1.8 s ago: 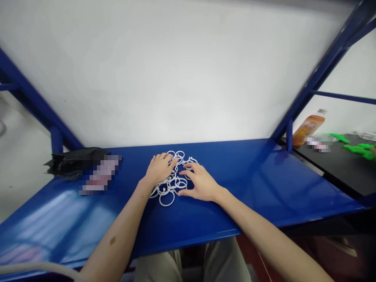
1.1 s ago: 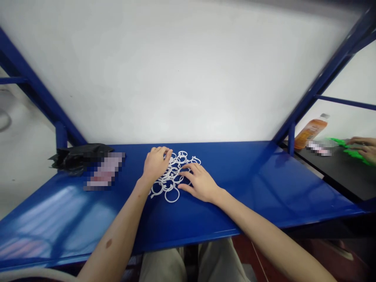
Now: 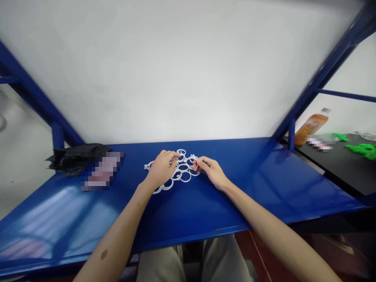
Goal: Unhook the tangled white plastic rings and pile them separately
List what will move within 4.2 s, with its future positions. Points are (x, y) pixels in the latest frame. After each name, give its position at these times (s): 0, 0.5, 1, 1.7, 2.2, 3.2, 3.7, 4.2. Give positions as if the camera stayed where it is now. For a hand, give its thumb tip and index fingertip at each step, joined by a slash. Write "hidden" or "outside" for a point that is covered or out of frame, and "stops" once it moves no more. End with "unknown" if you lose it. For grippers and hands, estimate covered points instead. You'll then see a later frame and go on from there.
tangled pile of white plastic rings: (170, 171) (169, 167) (167, 167) (166, 167) (163, 168) stops
white plastic ring: (193, 162) (194, 163) (194, 164) (197, 165) (210, 163) (223, 161) stops
white plastic ring: hidden hidden hidden hidden (198, 170) (193, 166) (201, 162) (220, 158)
left hand: (174, 159)/(180, 158) (187, 163)/(187, 161) (189, 163)/(190, 166) (194, 170)/(192, 169) (189, 176)/(189, 177) (188, 164)/(190, 165) (191, 166)/(191, 165) (190, 169)/(191, 170)
right hand: (197, 159)/(194, 165) (195, 163)/(193, 159) (195, 164)/(196, 166) (200, 162)/(196, 161) (206, 162)/(204, 162) (197, 165)/(197, 165) (205, 157)/(203, 158) (221, 153)/(222, 150)

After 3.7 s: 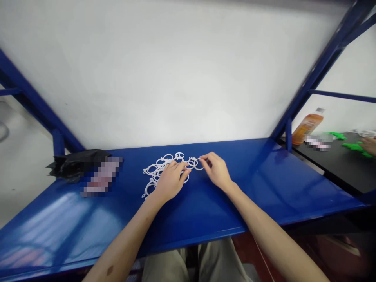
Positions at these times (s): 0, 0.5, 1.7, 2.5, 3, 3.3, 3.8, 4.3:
white plastic ring: (199, 164) (218, 160) stops
white plastic ring: hidden (193, 162) (189, 169) (211, 157) (215, 161) (214, 161) stops
left hand: (189, 169)/(189, 168) (188, 171)/(189, 172) (186, 168)/(189, 169) (192, 176)/(192, 167) (191, 178)/(193, 176) (192, 174)/(195, 174) (189, 167)/(188, 165) (185, 170)/(189, 169)
right hand: (202, 160)/(201, 160) (219, 155)/(220, 152) (194, 169)/(194, 171) (214, 154)/(212, 154) (221, 155)/(220, 153) (198, 164)/(196, 163) (195, 166)/(194, 167) (194, 171)/(193, 174)

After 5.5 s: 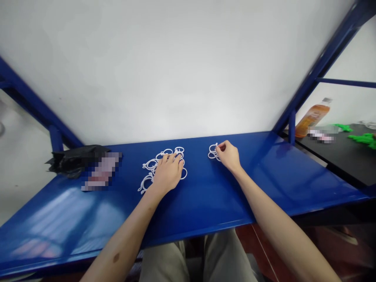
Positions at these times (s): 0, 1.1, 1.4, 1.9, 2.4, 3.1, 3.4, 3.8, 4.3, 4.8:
white plastic ring: hidden (183, 155) (185, 157) (188, 159) (187, 160) (190, 163) (191, 172) (191, 164) (191, 162) (217, 146)
left hand: (182, 161)/(182, 157) (185, 166)/(183, 165) (183, 171)/(189, 169) (187, 163)/(186, 158) (183, 160)/(186, 157) (189, 160)/(188, 159) (189, 164)/(187, 165) (190, 161)/(190, 160) (184, 159)/(185, 156) (190, 172)/(191, 170)
right hand: (217, 147)/(218, 148) (214, 146)/(214, 147) (193, 165)/(188, 166) (193, 164)/(188, 165) (190, 162)/(188, 162) (191, 161)/(192, 162) (194, 166)/(198, 170) (194, 163)/(193, 159) (194, 162)/(192, 161) (222, 144)/(222, 146)

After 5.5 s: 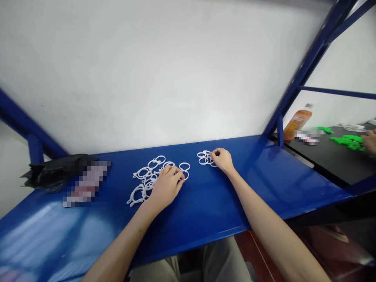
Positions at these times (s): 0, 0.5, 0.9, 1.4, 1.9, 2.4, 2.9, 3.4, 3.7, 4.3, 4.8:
white plastic ring: (184, 166) (186, 173) (184, 170) (190, 166) (184, 171) (184, 175) (184, 170) (204, 151) (213, 157) stops
white plastic ring: hidden hidden hidden hidden hidden hidden hidden (177, 173) (177, 173) (182, 171) (184, 168)
left hand: (182, 178)/(184, 180) (183, 177)/(185, 181) (181, 173)/(183, 176) (178, 172)/(178, 172) (180, 167)/(181, 165) (179, 173)/(184, 174) (180, 169)/(186, 161) (181, 173)/(182, 167) (179, 177)/(180, 176) (182, 175)/(183, 176) (183, 174)/(186, 174)
right hand: (213, 153)/(212, 156) (213, 148)/(212, 151) (190, 178)/(185, 175) (191, 171)/(190, 172) (185, 169)/(183, 167) (187, 173)/(184, 176) (185, 169)/(185, 170) (209, 151)/(209, 153) (217, 152)/(218, 156) (217, 153)/(217, 156) (188, 169)/(188, 169)

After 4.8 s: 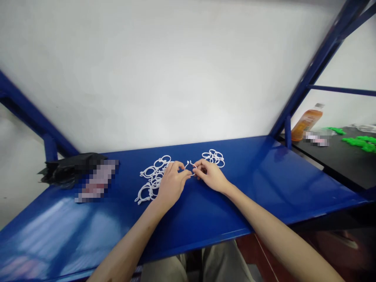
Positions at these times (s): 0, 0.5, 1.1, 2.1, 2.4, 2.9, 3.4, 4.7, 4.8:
white plastic ring: (190, 168) (189, 173) (189, 176) (223, 153) (224, 158) hidden hidden hidden hidden
white plastic ring: hidden hidden hidden hidden hidden (192, 170) (191, 172) (222, 163) (222, 164)
left hand: (188, 174)/(191, 174) (184, 171)/(187, 174) (186, 175)/(189, 176) (168, 168)/(173, 166) (181, 179)/(180, 181) (190, 177)/(191, 177) (187, 172)/(187, 171) (176, 171)/(176, 171) (177, 170)/(177, 170)
right hand: (193, 169)/(193, 169) (192, 172)/(192, 176) (193, 175)/(191, 178) (221, 156)/(223, 158) (226, 161)/(225, 161) (226, 157)/(224, 157) (193, 168)/(193, 170) (225, 158)/(221, 159) (223, 159)/(221, 160)

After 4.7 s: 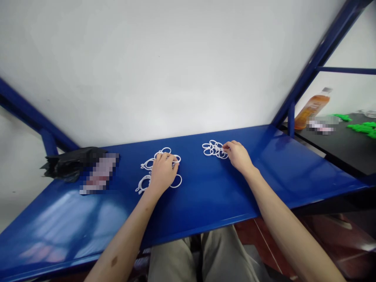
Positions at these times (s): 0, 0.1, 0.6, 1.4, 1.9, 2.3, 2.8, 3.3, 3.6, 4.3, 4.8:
white plastic ring: hidden hidden (178, 160) (191, 167) (196, 164) (198, 158) (194, 164) (195, 175) (206, 156) (219, 150) hidden
white plastic ring: hidden hidden hidden hidden hidden hidden hidden hidden hidden (181, 164) (190, 162)
left hand: (177, 162)/(177, 162) (178, 161)/(178, 161) (179, 162)/(179, 163) (187, 169)/(192, 167) (184, 166)/(185, 164) (173, 166)/(184, 154) (188, 162)/(190, 157) (187, 167)/(191, 172) (189, 165)/(188, 161) (182, 167)/(182, 169) (194, 169)/(192, 170)
right hand: (226, 148)/(222, 150) (224, 149)/(222, 150) (219, 146)/(217, 147) (195, 169)/(195, 167) (196, 163)/(200, 164) (200, 157)/(205, 159) (194, 166)/(193, 158) (195, 170)/(194, 174) (208, 153)/(206, 153) (220, 147)/(220, 149) (193, 166)/(194, 168)

